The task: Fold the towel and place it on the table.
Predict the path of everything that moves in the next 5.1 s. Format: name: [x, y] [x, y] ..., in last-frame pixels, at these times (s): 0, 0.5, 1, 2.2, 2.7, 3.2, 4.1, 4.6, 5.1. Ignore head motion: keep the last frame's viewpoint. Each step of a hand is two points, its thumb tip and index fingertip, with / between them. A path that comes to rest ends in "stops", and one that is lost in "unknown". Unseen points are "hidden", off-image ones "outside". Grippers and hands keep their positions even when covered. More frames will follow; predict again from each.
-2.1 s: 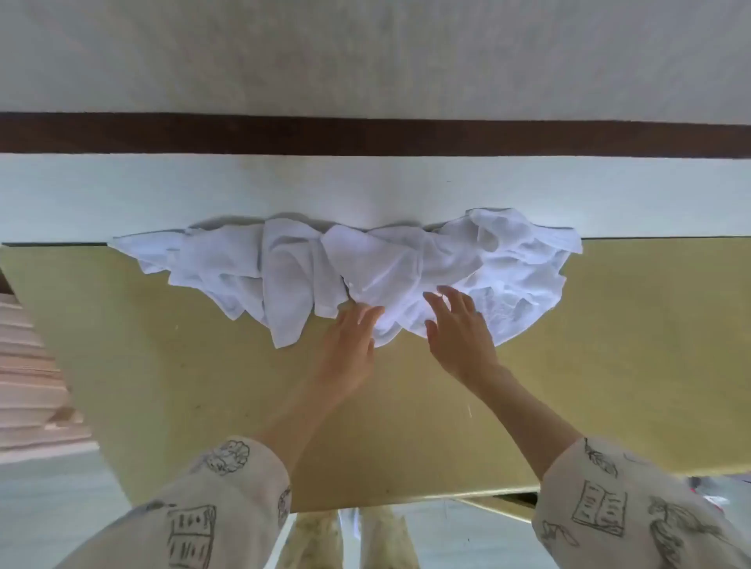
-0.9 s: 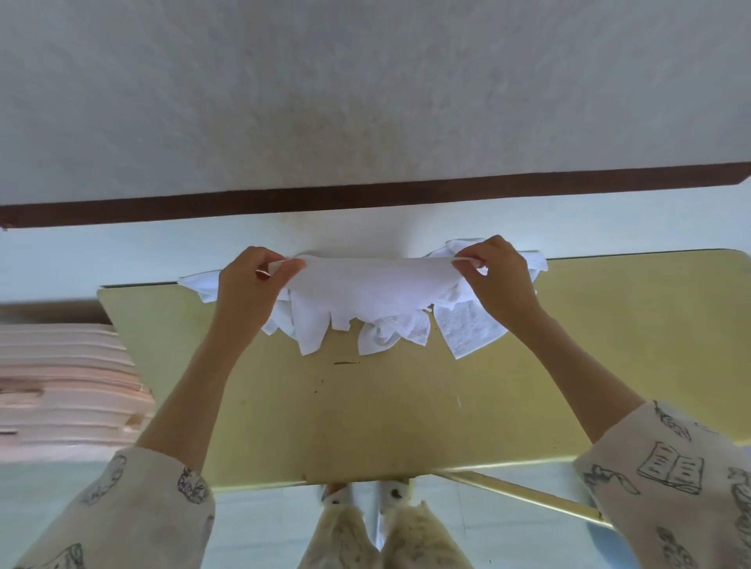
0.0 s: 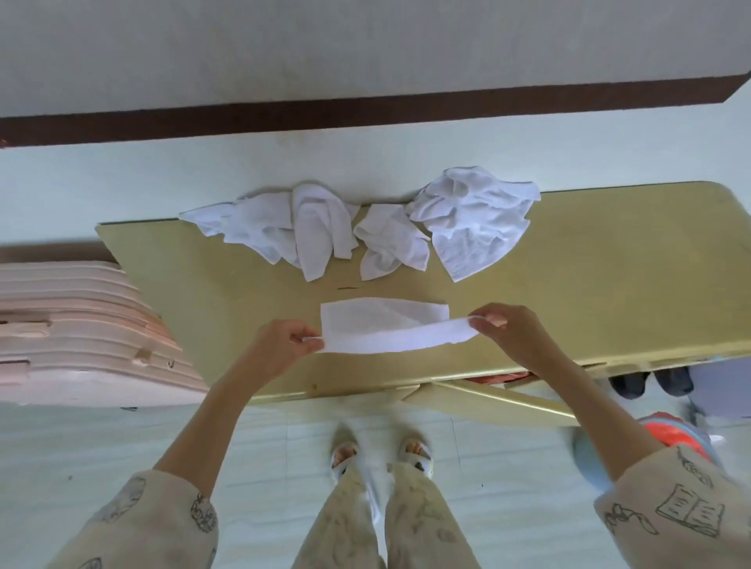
small white towel: [387, 326] [392, 344] [390, 341] [390, 343] [389, 341] [389, 337] [384, 341] [382, 339] [383, 330]
left hand: [320, 341]/[320, 338] [328, 322]/[329, 321] [322, 315]/[326, 314] [377, 309]/[373, 309] [372, 302]/[372, 304] [359, 311]/[366, 302] [324, 326]/[305, 325] [332, 321]/[315, 326] [321, 309]/[320, 313]
right hand: [472, 321]/[466, 322] [448, 307]/[445, 309] [442, 298]/[438, 298] [407, 307]/[406, 310] [406, 296]/[403, 300] [407, 301]/[404, 294] [396, 331]/[399, 306] [395, 329]/[399, 305] [402, 317]/[403, 297]

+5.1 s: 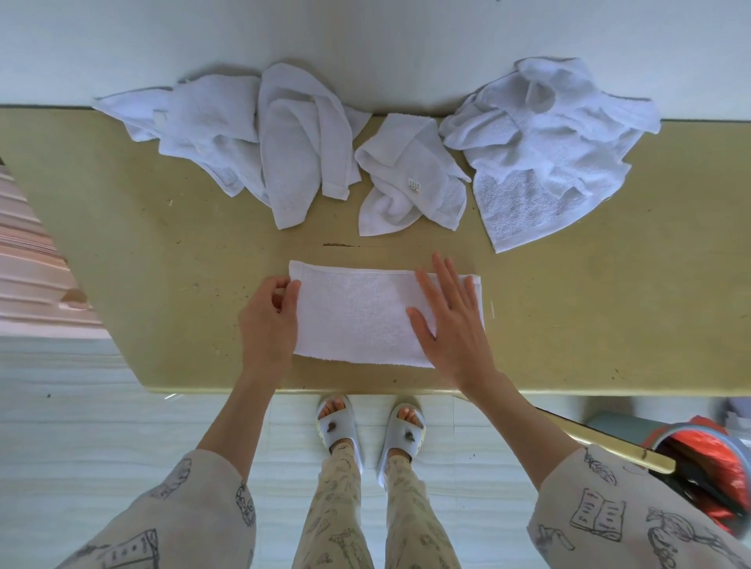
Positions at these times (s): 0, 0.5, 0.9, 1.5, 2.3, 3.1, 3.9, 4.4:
small white towel: [381, 316] [441, 315] [426, 306] [444, 313] [442, 314] [437, 313] [445, 317] [436, 334]
left hand: [291, 279]/[292, 282] [443, 275]/[433, 281] [474, 299]/[470, 289] [426, 314]/[429, 290] [445, 331]/[436, 288] [442, 333]/[437, 291] [421, 307]/[408, 269] [415, 328]/[397, 294]
right hand: [410, 303]/[417, 271] [484, 302]/[468, 293] [486, 296]/[468, 303] [474, 299]/[481, 304] [478, 323]/[475, 321] [465, 312]/[468, 281] [476, 301]/[492, 269] [450, 313]/[454, 325]

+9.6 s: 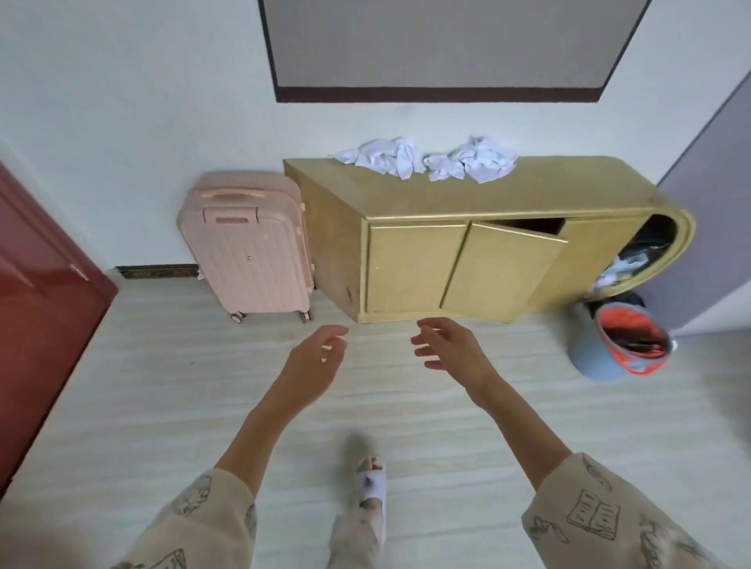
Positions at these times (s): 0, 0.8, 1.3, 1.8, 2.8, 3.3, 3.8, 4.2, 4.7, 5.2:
small white towel: [444, 167] [444, 167] [444, 167] [444, 167] [494, 136] [468, 120] [460, 177] [452, 189] [452, 194] [452, 195]
left hand: [341, 339]/[350, 331] [440, 173]/[440, 175] [442, 175]/[441, 178] [434, 172]/[437, 173] [477, 122]/[470, 127] [443, 103]/[441, 105] [438, 180]/[438, 176] [423, 175]/[421, 178] [420, 181]/[418, 183] [418, 179]/[419, 183]
right hand: [423, 326]/[415, 323] [488, 159]/[481, 161] [462, 169]/[461, 173] [458, 174]/[459, 177] [523, 117]/[520, 121] [503, 96]/[500, 100] [494, 174]/[492, 180] [476, 170]/[476, 176] [473, 173]/[474, 178] [475, 177]/[475, 181]

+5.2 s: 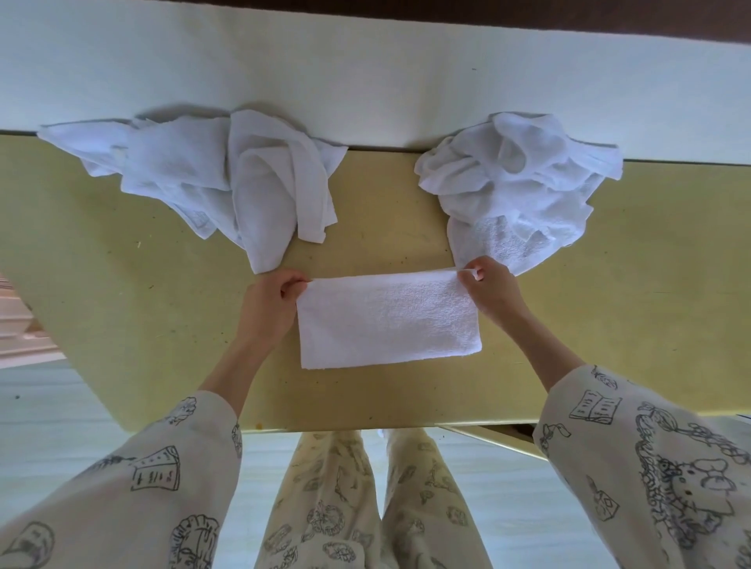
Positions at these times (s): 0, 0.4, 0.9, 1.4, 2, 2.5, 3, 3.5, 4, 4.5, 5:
small white towel: [388, 318] [386, 317] [385, 314] [389, 313] [390, 313] [374, 315] [376, 313] [367, 315] [406, 309] [393, 303] [404, 311]
left hand: [300, 280]/[307, 277] [292, 283]/[303, 278] [297, 272]/[298, 267] [307, 278]/[294, 263] [391, 321]/[384, 285] [322, 319]/[309, 285] [312, 306]/[292, 314] [282, 290]/[282, 299] [413, 284]/[403, 284] [431, 293]/[427, 280] [392, 311]/[396, 298]
right hand: [464, 269]/[465, 267] [464, 269]/[463, 267] [472, 270]/[464, 263] [469, 262]/[466, 258] [425, 292]/[418, 272] [405, 309]/[414, 271] [399, 314]/[410, 272] [393, 312]/[399, 274] [460, 309]/[443, 304] [451, 306]/[439, 309] [437, 300]/[438, 301]

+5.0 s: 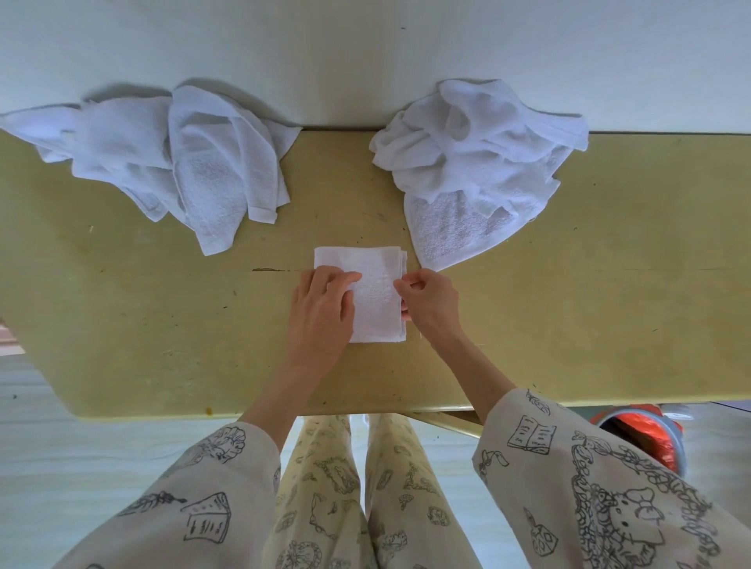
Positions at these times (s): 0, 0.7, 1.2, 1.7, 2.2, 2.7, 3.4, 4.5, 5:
small white towel: [366, 293] [364, 292] [365, 292] [366, 292] [371, 294] [368, 295] [358, 328] outside outside
left hand: [344, 289]/[352, 277] [371, 328]/[368, 289] [376, 329]/[370, 288] [374, 311]/[378, 279] [353, 285]/[349, 250] [353, 293]/[342, 257] [330, 337]/[322, 306] outside outside
right hand: [396, 279]/[397, 280] [407, 284]/[407, 283] [401, 309]/[403, 314] [407, 314]/[403, 314] [392, 285]/[396, 253] [385, 292]/[395, 254] [369, 311]/[388, 307] outside unknown

